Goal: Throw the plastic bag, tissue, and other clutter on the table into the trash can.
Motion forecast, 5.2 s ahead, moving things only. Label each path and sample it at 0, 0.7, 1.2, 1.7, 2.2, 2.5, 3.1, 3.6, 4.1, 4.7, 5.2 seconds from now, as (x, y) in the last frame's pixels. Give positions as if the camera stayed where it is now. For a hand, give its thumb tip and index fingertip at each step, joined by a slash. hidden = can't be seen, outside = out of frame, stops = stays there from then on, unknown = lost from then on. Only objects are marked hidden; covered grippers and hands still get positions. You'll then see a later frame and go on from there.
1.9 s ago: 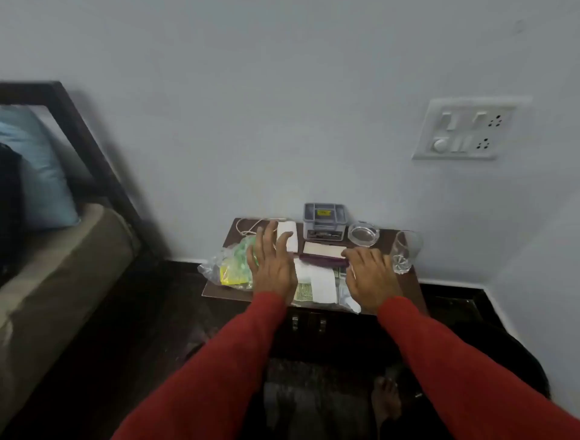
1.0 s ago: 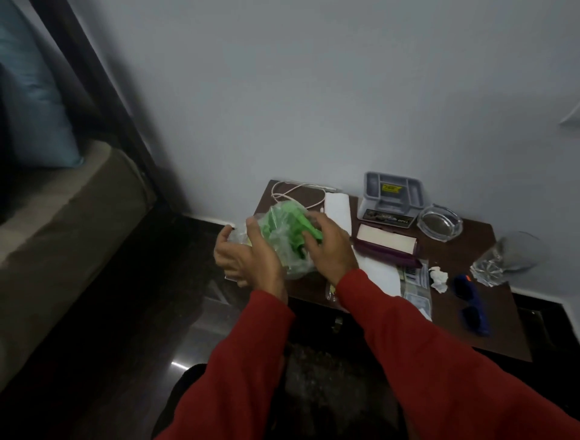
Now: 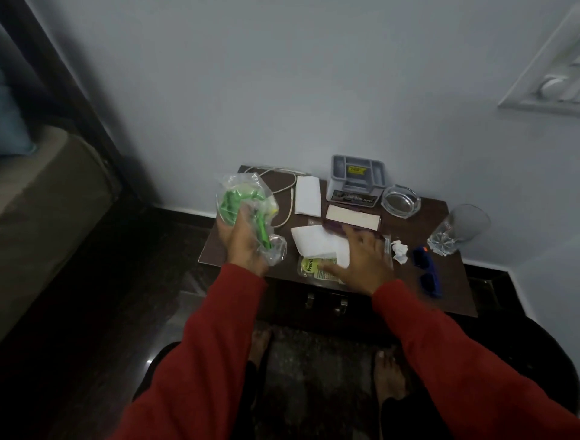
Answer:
clear plastic bag with green contents: (249, 213) (264, 213) (264, 213) (258, 211) (289, 216) (326, 234) (333, 239) (330, 226) (386, 244) (561, 331) (525, 376)
yellow-green Premia plastic packet: (337, 263) (340, 220) (336, 194) (330, 215) (382, 199) (411, 228) (332, 223) (313, 237) (363, 259) (546, 343) (533, 356)
small crumpled white tissue: (400, 251) (400, 251) (400, 251) (400, 251) (400, 251) (400, 251) (400, 251) (397, 249) (442, 249) outside hidden
loose white paper napkins: (319, 243) (313, 196) (310, 211) (307, 223) stops
left hand: (253, 200)/(239, 197) (272, 204)/(266, 197) (277, 204)/(275, 201) (268, 204)/(261, 197) (295, 219)/(289, 202) (323, 229)/(324, 213) (336, 214)/(357, 224) (322, 212)/(320, 212) (377, 232)/(376, 237) (555, 301)/(507, 309) (521, 332)/(510, 318)
right hand: (321, 262)/(344, 228) (361, 229)/(358, 222) (365, 189)/(364, 187) (354, 191)/(347, 186) (382, 183)/(392, 188) (419, 222)/(417, 202) (332, 247)/(325, 229) (397, 259)/(397, 239) (435, 247)/(434, 242) (577, 343)/(570, 339) (559, 370)/(556, 359)

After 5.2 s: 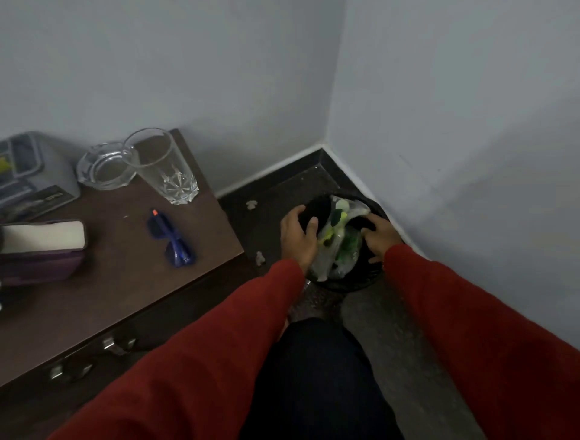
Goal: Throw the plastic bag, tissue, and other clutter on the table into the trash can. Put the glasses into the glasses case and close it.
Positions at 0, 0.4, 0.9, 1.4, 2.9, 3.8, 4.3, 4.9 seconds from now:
yellow-green Premia plastic packet: (333, 234) (335, 236) (330, 241) (321, 253) stops
purple glasses case: (42, 250) (42, 250) (42, 250) (42, 250) (42, 250) (40, 261) outside outside
left hand: (313, 220)/(304, 210) (332, 260)/(335, 254) (296, 255)/(305, 250) (274, 227)/(282, 213) outside outside outside outside
right hand: (362, 226)/(361, 215) (340, 240)/(342, 232) (332, 263)/(341, 249) (321, 222)/(341, 200) (47, 292)/(53, 269) (57, 283)/(63, 279) outside (88, 236)/(88, 236)

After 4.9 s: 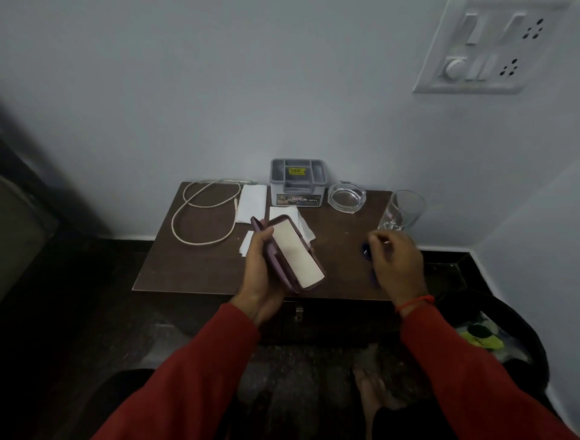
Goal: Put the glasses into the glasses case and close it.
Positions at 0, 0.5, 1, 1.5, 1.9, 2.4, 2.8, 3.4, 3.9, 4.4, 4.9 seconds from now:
purple glasses case: (290, 254) (296, 261) (297, 260) (301, 261) (298, 264) (290, 267) (289, 268) (324, 244) (339, 223) (327, 214) (302, 210)
blue sunglasses: (369, 256) (373, 263) (315, 239) (305, 255) (307, 266) hidden hidden hidden hidden hidden hidden
loose white paper napkins: (279, 227) (279, 227) (279, 227) (279, 227) (279, 227) (279, 227) (279, 227) (279, 227) (279, 227) (279, 232) (292, 246)
left hand: (276, 231)/(297, 232) (276, 231)/(304, 238) (288, 228)/(294, 235) (285, 234)/(307, 239) (294, 234)/(302, 241) (299, 243)/(292, 244) (298, 242)/(291, 246) (296, 248)/(300, 255) (296, 230)/(303, 241) (317, 262)/(305, 238) (332, 290)/(321, 262)
right hand: (371, 239)/(368, 239) (376, 266)/(380, 271) (319, 257)/(330, 245) (311, 268)/(316, 254) (315, 256)/(313, 250) (297, 286)/(306, 257) (298, 285)/(306, 258) (349, 236)/(358, 230) (365, 225)/(370, 221) (351, 215)/(355, 210) (324, 207)/(332, 207)

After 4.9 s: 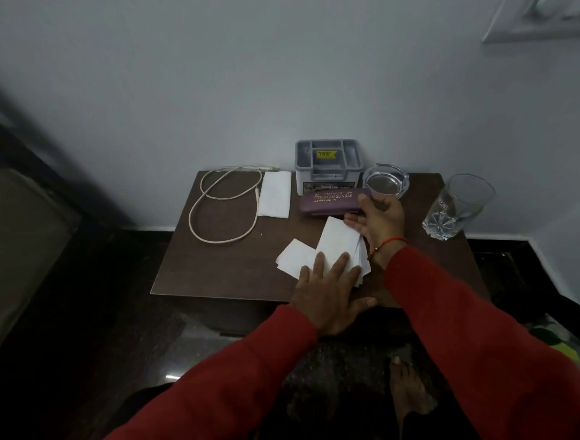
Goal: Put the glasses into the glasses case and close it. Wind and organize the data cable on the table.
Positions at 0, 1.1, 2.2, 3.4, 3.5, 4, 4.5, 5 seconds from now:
purple glasses case: (334, 201) (312, 207) stops
white data cable: (225, 202) (225, 202) (256, 246) (257, 245) (254, 246) (298, 236) (280, 225) (301, 237)
loose white paper napkins: (326, 252) (311, 289) stops
left hand: (373, 299)/(358, 263) (231, 246)/(216, 237) (302, 232)/(309, 233) (204, 178)/(195, 153) (201, 181)/(181, 152) (283, 225)/(300, 232) (241, 182)/(268, 173) (299, 226)/(312, 242)
right hand: (360, 197)/(369, 196) (336, 214)/(329, 207) (304, 233)/(297, 221) (261, 280)/(250, 259) (267, 267)/(257, 251) (302, 206)/(296, 195) (284, 235)/(276, 257) (299, 234)/(302, 231)

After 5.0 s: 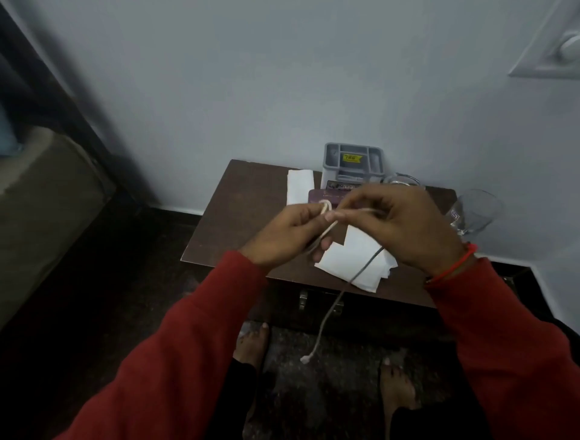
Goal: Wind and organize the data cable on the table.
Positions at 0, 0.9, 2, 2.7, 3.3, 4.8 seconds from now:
white data cable: (330, 222) (314, 221) (304, 214) (329, 236) (350, 233) (331, 226)
left hand: (331, 211)/(340, 227) (312, 198)/(325, 202) (289, 165)/(311, 171) (337, 211)/(351, 246) (329, 209)/(334, 223) (328, 202)/(329, 209)
right hand: (335, 214)/(337, 213) (338, 225)/(338, 225) (314, 244)/(307, 251) (341, 221)/(349, 211) (356, 201)/(360, 200) (353, 208)/(340, 213)

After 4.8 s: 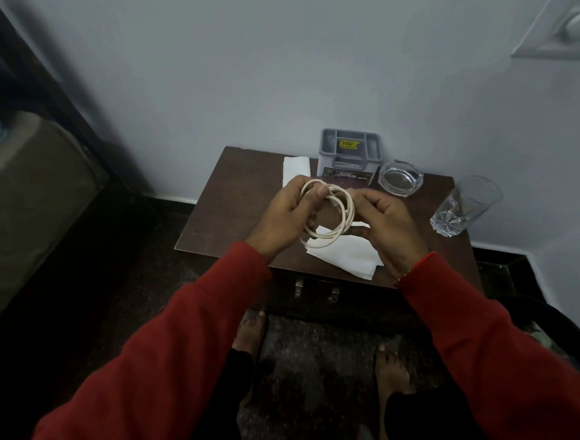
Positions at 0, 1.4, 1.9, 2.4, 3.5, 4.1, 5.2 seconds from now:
white data cable: (326, 213) (327, 213) (332, 214) (347, 205) (356, 211) (315, 194) (278, 158)
folded white napkin: (295, 171) (295, 171) (295, 171) (295, 171) (295, 171) (295, 171) (283, 191)
left hand: (323, 188)/(324, 195) (312, 181)/(327, 202) (313, 184)/(329, 200) (321, 183)/(337, 196) (328, 186)/(340, 188) (302, 179)/(306, 186) (262, 147)/(267, 160)
right hand: (348, 194)/(335, 199) (321, 225)/(328, 178) (336, 208)/(333, 184) (360, 183)/(353, 176) (371, 178)/(362, 179) (380, 175)/(368, 179) (285, 211)/(290, 205)

